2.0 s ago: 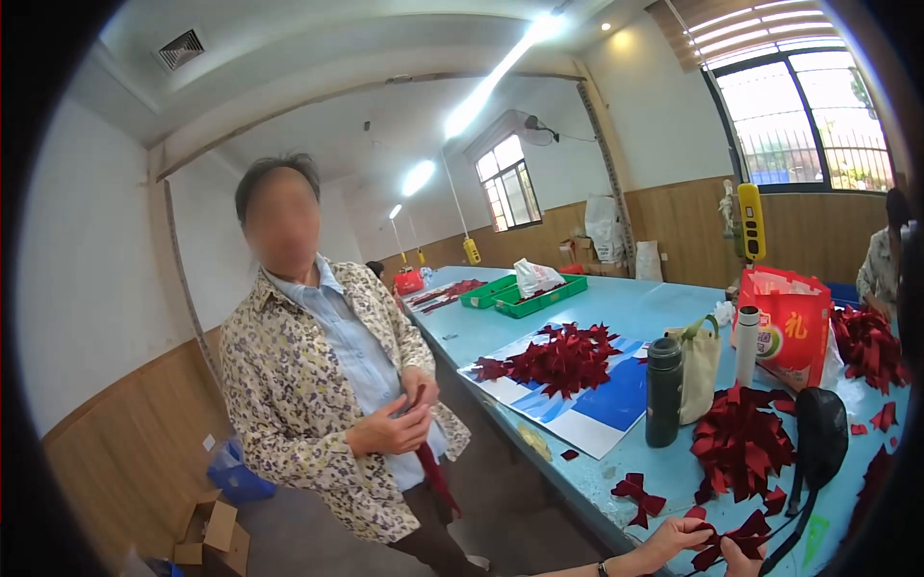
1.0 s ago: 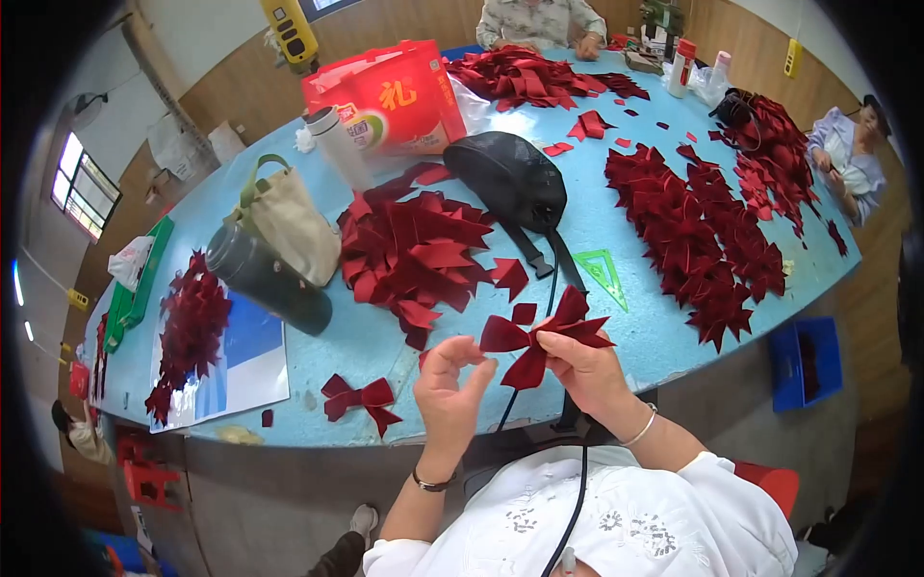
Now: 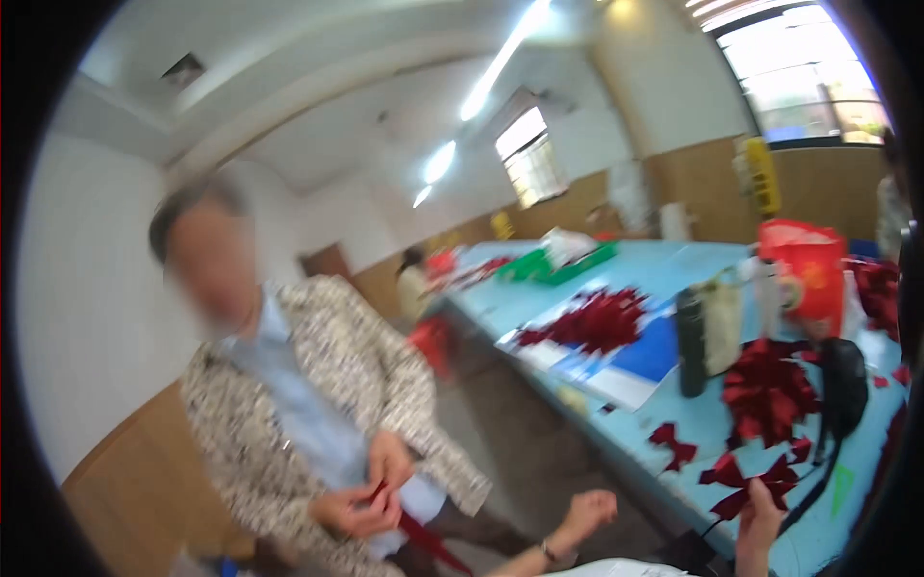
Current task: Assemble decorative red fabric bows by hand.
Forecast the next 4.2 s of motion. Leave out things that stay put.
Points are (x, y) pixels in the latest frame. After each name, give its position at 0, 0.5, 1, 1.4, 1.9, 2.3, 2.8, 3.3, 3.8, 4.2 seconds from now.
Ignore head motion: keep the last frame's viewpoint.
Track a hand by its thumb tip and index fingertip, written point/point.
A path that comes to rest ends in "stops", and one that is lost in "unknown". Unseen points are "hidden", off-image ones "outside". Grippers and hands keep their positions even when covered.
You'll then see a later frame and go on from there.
red velvet bow: (748, 486) (791, 492) (734, 516) (735, 506) (732, 505) (775, 457) (858, 477) hidden hidden (842, 469)
left hand: (618, 500)/(621, 496) (705, 534)/(708, 533) (699, 540)/(701, 539) (703, 528)/(705, 527) (700, 531)/(705, 530) (736, 472)/(738, 473) (848, 461)/(854, 444) unknown
right hand: (759, 503)/(770, 483) (797, 504)/(805, 496) (738, 514)/(742, 513) (740, 502)/(739, 509) (737, 503)/(736, 510) (777, 457)/(783, 451) (859, 482)/(862, 471) unknown

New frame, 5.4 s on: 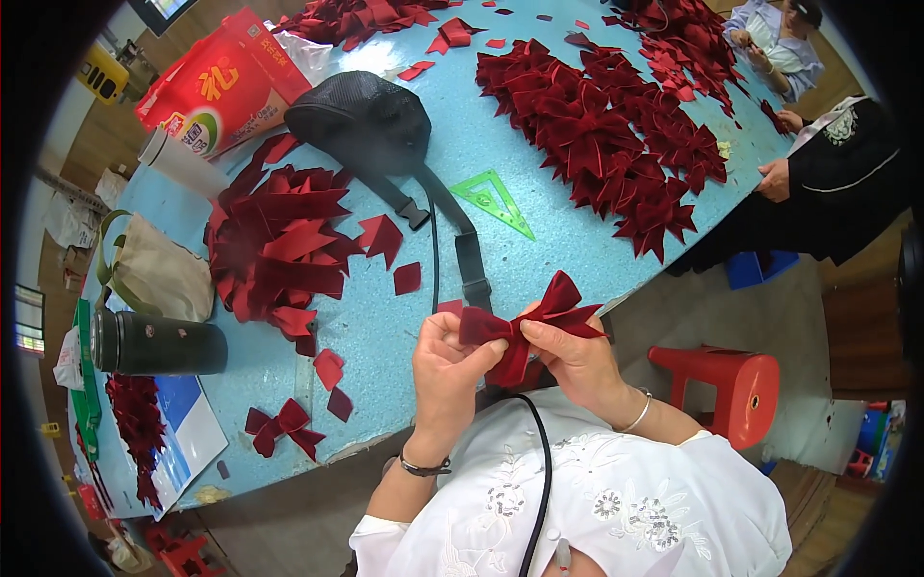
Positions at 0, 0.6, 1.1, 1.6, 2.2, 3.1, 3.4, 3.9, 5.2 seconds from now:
red velvet bow: (523, 329) (537, 353) (532, 348) (522, 344) (516, 350) (530, 347) (513, 350) (507, 341) (518, 341)
left hand: (498, 342)/(469, 317) (498, 367)/(488, 342) (498, 351)/(496, 352) (489, 339)/(487, 343) (496, 356)/(486, 347) (454, 357)/(455, 344) (477, 369)/(451, 338) (471, 356)/(448, 329) (475, 334)/(482, 329)
right hand: (532, 324)/(526, 314) (539, 347)/(536, 337) (527, 349)/(524, 334) (521, 340)/(517, 329) (524, 345)/(519, 334) (542, 338)/(529, 332) (528, 336)/(514, 332) (519, 334)/(505, 327) (538, 345)/(529, 331)

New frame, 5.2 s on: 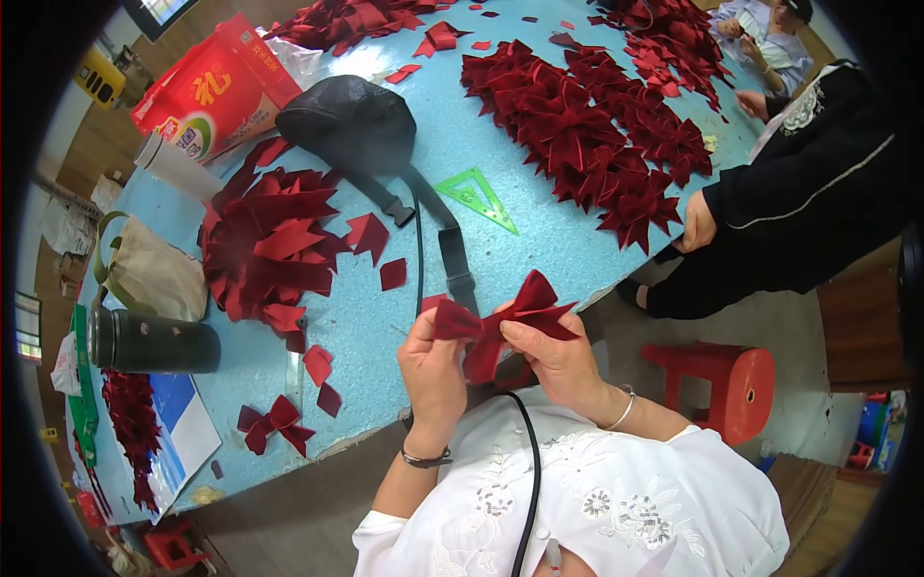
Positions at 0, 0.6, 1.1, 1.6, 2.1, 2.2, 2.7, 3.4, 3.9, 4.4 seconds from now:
red velvet bow: (495, 323) (505, 295) (536, 236) (554, 208) (573, 236) (574, 247) (582, 286) (570, 288) stops
left hand: (453, 316)/(461, 312) (468, 296)/(457, 272) (528, 235)/(528, 232) (553, 205)/(552, 210) (569, 228)/(574, 232) (573, 243)/(577, 245) (581, 282)/(583, 285) (581, 274)/(575, 289) (582, 281)/(564, 303) (577, 285)/(561, 302)
right hand: (514, 326)/(506, 313) (557, 266)/(544, 267) (566, 205)/(555, 213) (581, 188)/(573, 199) (598, 200)/(592, 200) (591, 213)/(585, 207) (587, 249)/(580, 239) (574, 259)/(576, 240) (581, 266)/(586, 252) (584, 266)/(589, 257)

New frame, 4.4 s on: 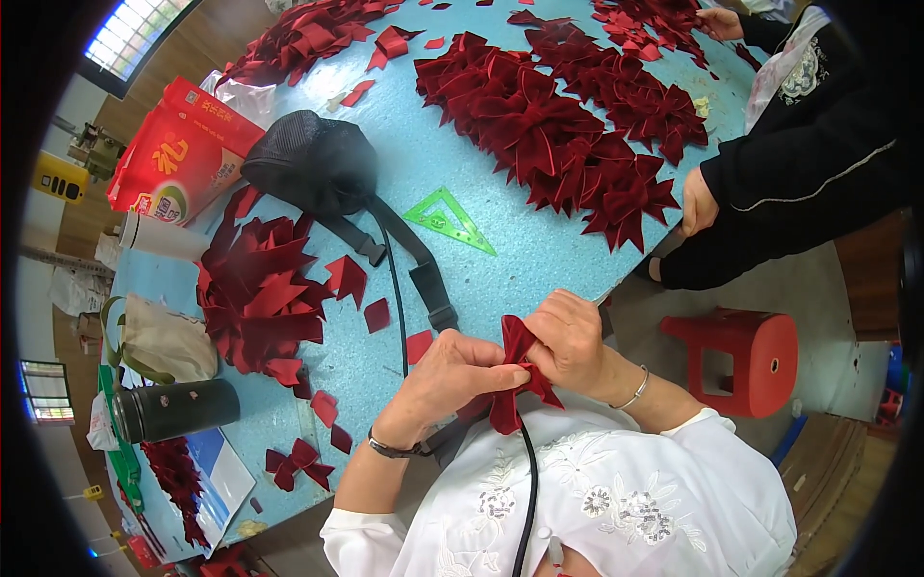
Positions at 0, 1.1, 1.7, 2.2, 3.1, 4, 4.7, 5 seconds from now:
red velvet bow: (517, 375) (515, 386) (521, 451) (571, 541) outside (509, 521) (490, 350) (501, 329)
left hand: (519, 370)/(504, 388) (500, 369)/(497, 367) (505, 430)/(510, 426) (537, 531)/(539, 511) (468, 548)/(481, 543) (457, 497)/(476, 495) (463, 329)/(468, 333) (474, 306)/(474, 301)
right hand: (535, 335)/(535, 331) (531, 348)/(538, 343) (538, 404)/(544, 400) (577, 524)/(588, 539) (533, 563)/outside (539, 485)/(546, 503) (518, 318)/(514, 306) (517, 299)/(517, 282)

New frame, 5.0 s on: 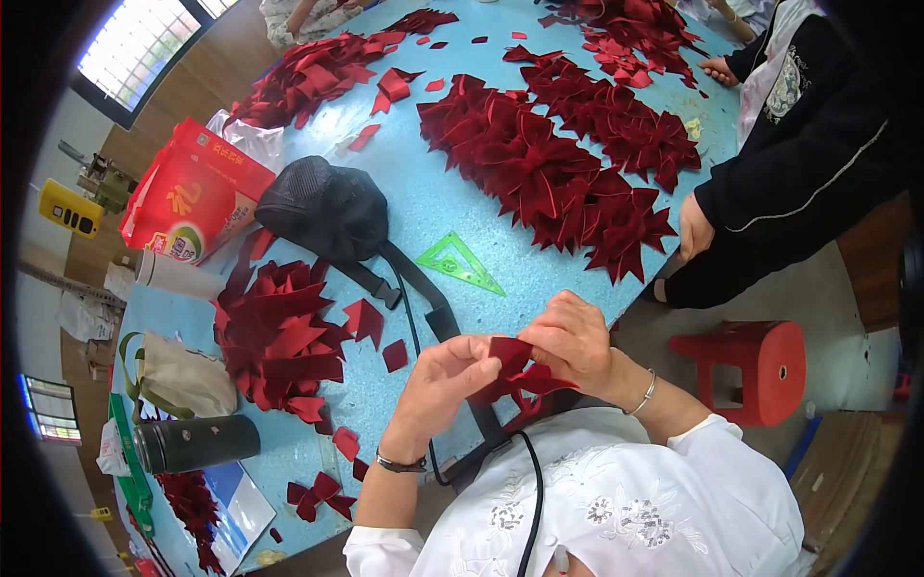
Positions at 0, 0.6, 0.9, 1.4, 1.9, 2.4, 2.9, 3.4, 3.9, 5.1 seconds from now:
red velvet bow: (515, 374) (533, 408) (536, 431) (554, 450) (557, 446) (554, 439) (550, 435) (552, 442) (516, 410) (513, 387)
left hand: (492, 356)/(492, 351) (532, 412)/(535, 382) (529, 434)/(535, 406) (548, 452)/(551, 437) (552, 451)/(551, 443) (551, 441)/(552, 425) (541, 428)/(540, 413) (542, 431)/(541, 411) (506, 393)/(500, 397) (490, 374)/(496, 393)
right hand: (528, 346)/(527, 334) (544, 360)/(549, 351) (572, 383)/(568, 374) (566, 416)/(562, 399) (562, 421)/(559, 402) (561, 404)/(556, 399) (564, 407)/(555, 395) (563, 416)/(555, 404) (546, 385)/(540, 373) (545, 388)/(547, 378)

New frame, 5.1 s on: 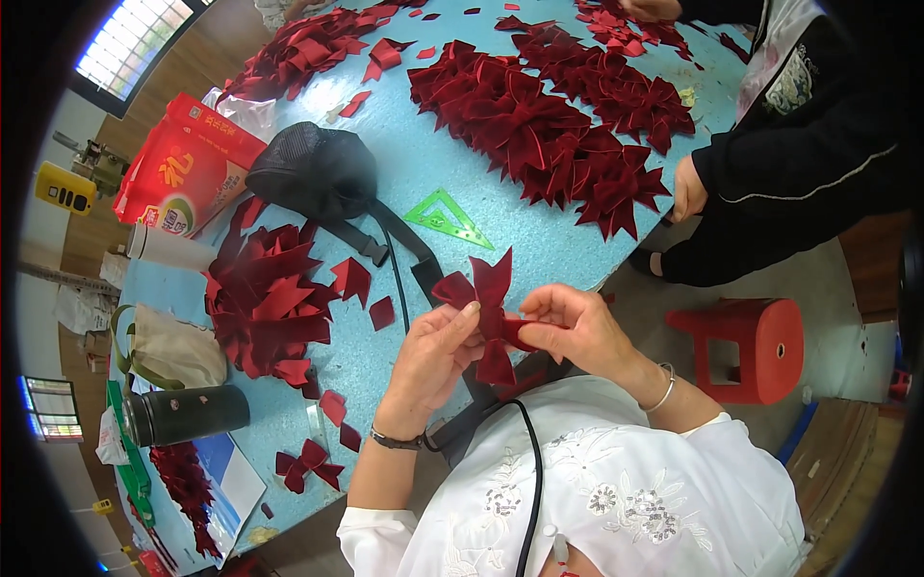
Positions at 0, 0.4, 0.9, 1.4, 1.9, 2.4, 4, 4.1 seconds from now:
red velvet bow: (491, 320) (499, 325) (474, 302) (469, 292) (456, 297) (468, 303) (400, 163) (401, 160)
left hand: (466, 306)/(473, 326) (482, 322)/(494, 327) (475, 300)/(482, 300) (463, 290)/(474, 280) (448, 291)/(457, 280) (462, 295)/(470, 283) (402, 158)/(388, 163) (401, 152)/(387, 158)
right hand: (526, 320)/(528, 312) (521, 341)/(527, 338) (529, 325)/(532, 328) (503, 334)/(506, 332) (512, 368)/(514, 365) (508, 362)/(508, 357) (562, 255)/(560, 262) (564, 253)/(561, 260)

